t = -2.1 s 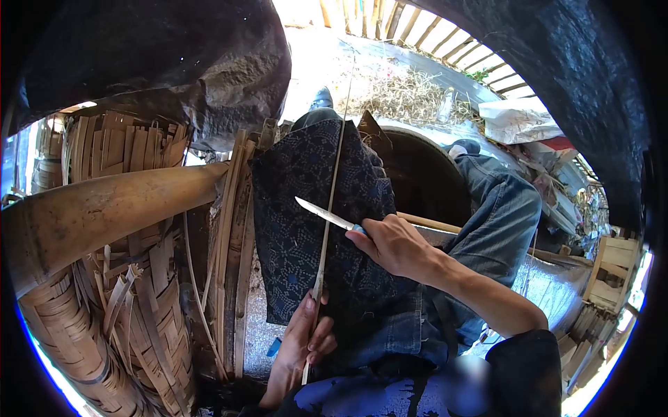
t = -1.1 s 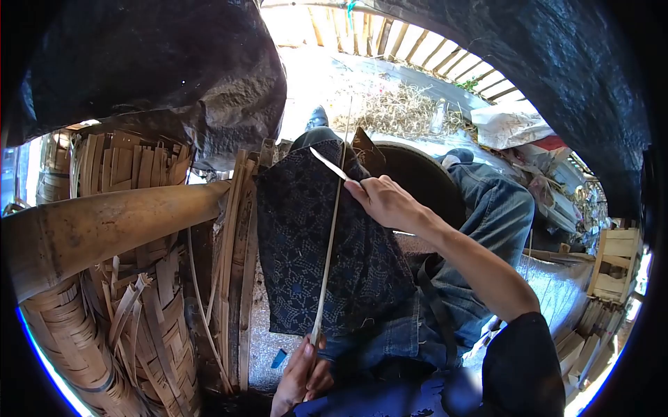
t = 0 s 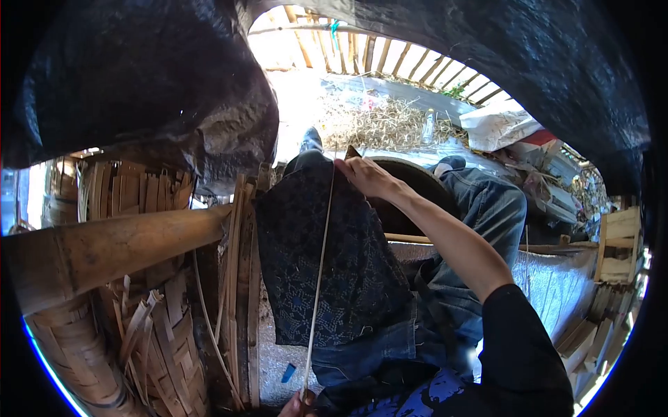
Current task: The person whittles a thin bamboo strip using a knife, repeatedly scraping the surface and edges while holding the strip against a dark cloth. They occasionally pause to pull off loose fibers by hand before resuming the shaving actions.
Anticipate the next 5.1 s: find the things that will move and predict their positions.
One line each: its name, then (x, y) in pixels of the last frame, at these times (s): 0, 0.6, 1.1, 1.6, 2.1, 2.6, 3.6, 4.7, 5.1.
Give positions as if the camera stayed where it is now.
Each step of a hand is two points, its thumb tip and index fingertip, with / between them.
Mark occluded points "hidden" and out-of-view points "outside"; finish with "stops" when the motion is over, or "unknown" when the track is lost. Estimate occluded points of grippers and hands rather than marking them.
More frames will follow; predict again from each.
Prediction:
thin bamboo strip: (320, 271) (331, 239) (326, 241) (329, 245) (331, 244) (329, 243) (326, 263) (336, 251) (343, 257)
knife with blue handle: (338, 158) (361, 233) (351, 239) (344, 208) (350, 235) (347, 215) (345, 150) (359, 266) (361, 264)
left hand: (294, 386)/(307, 384) (324, 316)/(329, 319) (322, 314)/(330, 317) (323, 316)/(331, 319) (329, 314)/(328, 315) (316, 319)/(327, 321) (303, 370)/(317, 370) (324, 319)/(339, 321) (335, 315)/(341, 320)
right hand: (339, 159)/(353, 176) (368, 236)/(383, 245) (354, 246)/(374, 250) (348, 214)/(368, 224) (355, 242)/(376, 250) (353, 216)/(373, 231) (353, 143)/(367, 165) (368, 276)/(385, 278) (368, 270)/(390, 279)

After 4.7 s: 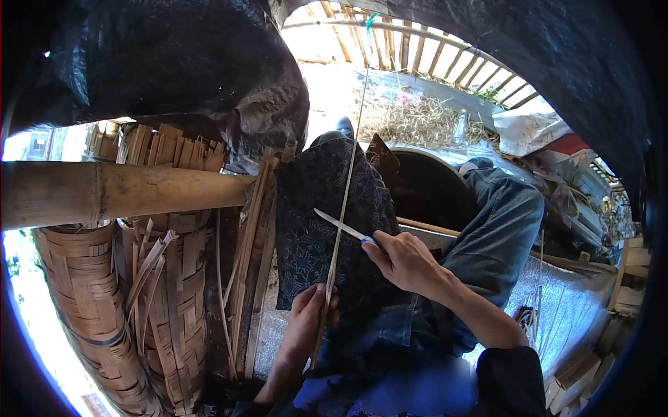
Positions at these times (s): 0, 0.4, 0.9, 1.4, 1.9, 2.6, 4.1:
thin bamboo strip: (341, 221) (348, 228) (349, 226) (353, 222) (353, 224) (353, 221) (354, 212)
knife with blue handle: (359, 236) (364, 236) (365, 232) (365, 209) (366, 226) (367, 228) (370, 193)
left hand: (319, 284)/(334, 290) (331, 283)/(338, 290) (333, 281)/(339, 290) (334, 282)/(342, 291) (337, 281)/(343, 289) (335, 280)/(341, 286) (331, 282)/(338, 290)
right hand: (365, 245)/(384, 252) (368, 242)/(391, 257) (366, 239)/(391, 250) (370, 218)/(389, 234) (369, 229)/(389, 246) (370, 232)/(387, 253) (374, 196)/(385, 220)

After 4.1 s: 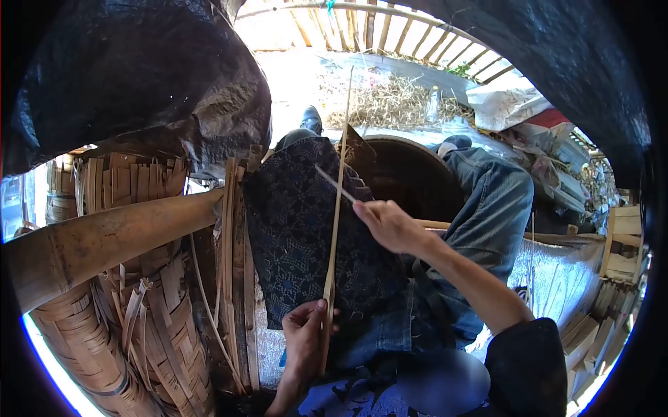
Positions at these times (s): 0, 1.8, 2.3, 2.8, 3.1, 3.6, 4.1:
thin bamboo strip: (336, 221) (332, 222) (326, 213) (308, 233) (315, 241) (314, 248) (314, 251)
knife with blue handle: (351, 198) (348, 166) (341, 198) (342, 204) (335, 221) (328, 220) (330, 188)
left hand: (323, 301)/(331, 307) (317, 304)/(325, 311) (320, 309)/(327, 314) (297, 317)/(315, 337) (304, 327)/(316, 344) (301, 332)/(317, 350) (302, 346)/(317, 366)
right hand: (357, 203)/(370, 224) (351, 169)/(371, 193) (345, 201)/(362, 218) (345, 211)/(366, 224) (338, 227)/(359, 233) (335, 225)/(360, 235) (335, 196)/(363, 209)

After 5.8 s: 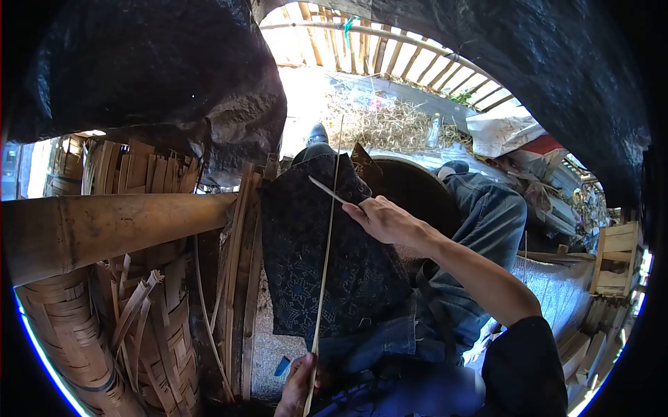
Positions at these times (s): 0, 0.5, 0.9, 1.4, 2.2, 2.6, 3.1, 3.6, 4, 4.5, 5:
thin bamboo strip: (326, 263) (324, 264) (323, 264) (335, 242) (330, 246) (331, 253) (327, 264) (327, 259) (337, 235) (335, 243) (337, 243)
knife with blue handle: (343, 202) (340, 170) (351, 143) (397, 172) (352, 232) (342, 210) (343, 171) (390, 126) (361, 223) (353, 226) (356, 191)
left hand: (307, 353)/(319, 374) (298, 373)/(305, 392) (297, 374)/(306, 393) (315, 326)/(328, 351) (314, 315)/(324, 347) (313, 322)/(322, 353) (301, 352)/(308, 378) (299, 351)/(305, 381) (323, 312)/(331, 342) (328, 316)/(335, 344) (326, 323)/(333, 353)
right hand: (348, 207)/(374, 223) (351, 183)/(349, 178) (352, 145)/(366, 162) (401, 178)/(402, 196) (355, 239)/(378, 246) (347, 216)/(369, 225) (350, 176)/(366, 185) (390, 127)/(388, 149) (370, 226)/(385, 234) (358, 232)/(378, 238) (360, 196)/(374, 213)

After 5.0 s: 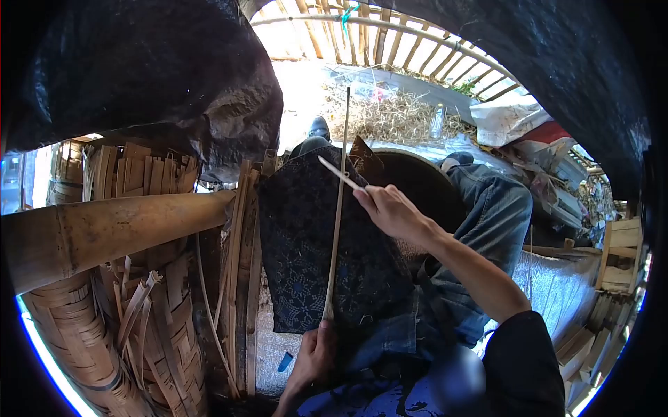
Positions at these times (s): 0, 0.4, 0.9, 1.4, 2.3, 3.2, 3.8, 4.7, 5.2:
thin bamboo strip: (335, 240) (332, 243) (331, 252) (328, 272) (319, 283) (334, 236) (328, 242) stops
knife with blue handle: (354, 186) (349, 212) (345, 204) (343, 194) (342, 170) (360, 228) (346, 235) (350, 232) (345, 230)
left hand: (324, 320)/(332, 351) (319, 322)/(325, 355) (307, 347)/(313, 376) (309, 372)/(326, 385) (302, 387)/(314, 402) (329, 280)/(335, 308) (317, 274)/(321, 303) (313, 280)/(314, 305) unknown
right hand: (357, 191)/(373, 208) (354, 217)/(376, 229) (352, 208)/(373, 220) (349, 200)/(373, 213) (350, 174)/(363, 186) (368, 234)/(383, 243) (352, 242)/(374, 249) (355, 236)/(375, 248) (350, 236)/(377, 245)

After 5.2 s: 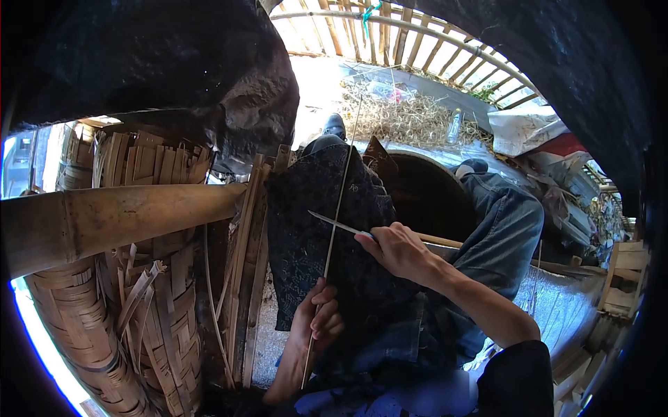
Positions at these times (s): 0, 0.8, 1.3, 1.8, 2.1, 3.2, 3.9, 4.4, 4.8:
thin bamboo strip: (336, 242) (338, 244) (339, 240) (343, 221) (344, 227) (346, 219) (343, 236) (343, 242) (343, 245)
knife with blue handle: (355, 231) (369, 151) (370, 165) (392, 114) (415, 132) (368, 127) (420, 184) (363, 244) (370, 192)
right hand: (359, 238)/(386, 249) (374, 153)/(388, 175) (373, 169)/(391, 184) (390, 115)/(402, 132) (416, 129)/(424, 158) (364, 134)/(373, 138) (429, 189)/(430, 214) (370, 255)/(389, 256) (376, 199)/(391, 209)

